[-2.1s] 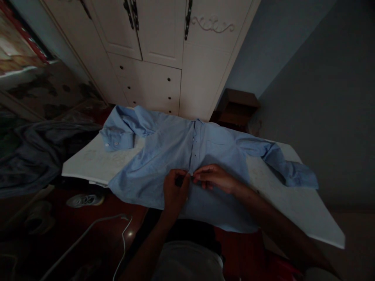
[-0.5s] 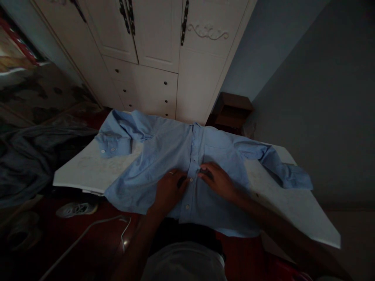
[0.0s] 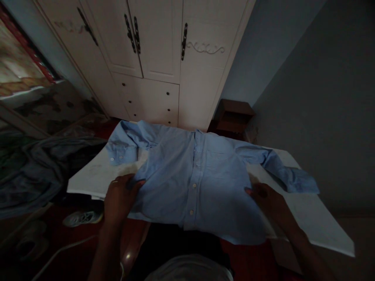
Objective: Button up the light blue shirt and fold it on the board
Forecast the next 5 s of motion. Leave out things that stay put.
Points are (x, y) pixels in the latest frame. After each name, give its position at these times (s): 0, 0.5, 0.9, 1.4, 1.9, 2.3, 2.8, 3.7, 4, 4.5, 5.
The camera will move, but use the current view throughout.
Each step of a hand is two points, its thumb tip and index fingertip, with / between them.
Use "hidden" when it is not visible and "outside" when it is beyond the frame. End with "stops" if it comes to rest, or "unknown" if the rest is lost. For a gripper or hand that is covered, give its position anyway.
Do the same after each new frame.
left hand: (141, 179)/(135, 176) (128, 177)/(128, 177) (157, 181)/(154, 172) (173, 188)/(170, 179) (193, 163)/(196, 164) (189, 168)/(191, 165) (191, 168)/(191, 169) (194, 166)/(195, 167) (195, 165)/(196, 167) stops

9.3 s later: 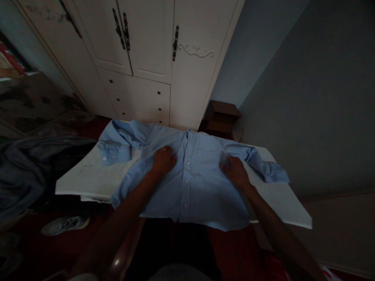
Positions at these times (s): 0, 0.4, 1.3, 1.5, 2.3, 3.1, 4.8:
light blue shirt: (187, 172) (188, 172) (188, 174) (188, 174) (188, 176) hidden (192, 182)
left hand: (176, 157)/(174, 152) (176, 159)/(171, 149) (136, 161)/(131, 160) (141, 167)/(137, 171) (128, 204)/(124, 209) unknown
right hand: (221, 165)/(224, 159) (235, 171)/(234, 171) (214, 174)/(213, 166) (215, 174)/(213, 167) (215, 174)/(213, 167) (242, 201)/(251, 191) (245, 248)/(243, 251)

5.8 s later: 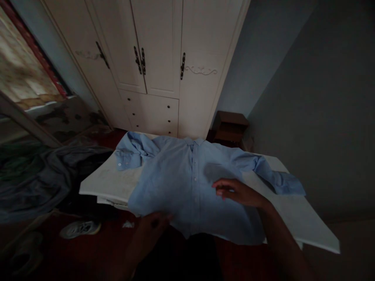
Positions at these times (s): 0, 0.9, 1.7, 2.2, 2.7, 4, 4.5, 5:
right hand: (217, 192)/(212, 189) (198, 163)/(194, 164) (197, 163)/(194, 163) (196, 164)/(193, 162) (197, 163)/(196, 160) (196, 164)/(193, 163) stops

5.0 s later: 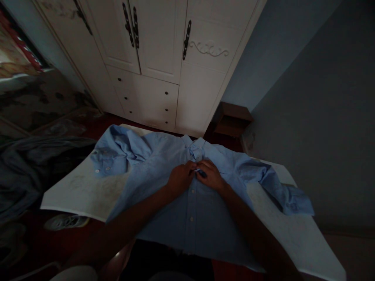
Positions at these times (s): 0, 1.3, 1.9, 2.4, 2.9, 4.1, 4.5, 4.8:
left hand: (194, 172)/(196, 167) (194, 169)/(193, 168) (195, 170)/(195, 168) (192, 166)/(192, 167) (196, 167)/(191, 172) (191, 171)/(190, 174) (191, 170)/(190, 171) (190, 168)/(189, 170)
right hand: (197, 172)/(194, 170) (199, 170)/(198, 171) (198, 171)/(197, 172) (199, 171)/(198, 172) (197, 170)/(197, 173) (197, 171)/(195, 172) (195, 171)/(192, 172) (206, 175)/(203, 174)

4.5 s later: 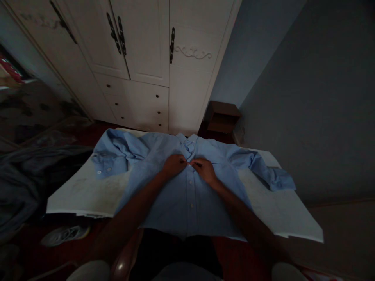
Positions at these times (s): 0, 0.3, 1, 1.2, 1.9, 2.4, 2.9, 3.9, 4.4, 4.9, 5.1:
light blue shirt: (190, 183) (191, 183) (191, 182) (191, 183) (191, 184) (190, 183) (189, 193) stops
left hand: (188, 164)/(187, 165) (187, 162)/(186, 164) (187, 161)/(191, 160) (187, 161)/(190, 160) (162, 153)/(158, 143) (169, 172)/(163, 155) (167, 189)/(159, 168) (187, 149)/(191, 144) (186, 144)/(186, 140) (188, 160)/(190, 161) (189, 160)/(191, 163)
right hand: (192, 164)/(189, 165) (202, 166)/(198, 165) (220, 168)/(222, 162) (221, 169)/(222, 162) (232, 158)/(232, 158) (224, 160)/(229, 154) (230, 173)/(234, 164) (198, 146)/(194, 146) (197, 157)/(187, 154) (193, 160)/(194, 161) (195, 160)/(194, 161)

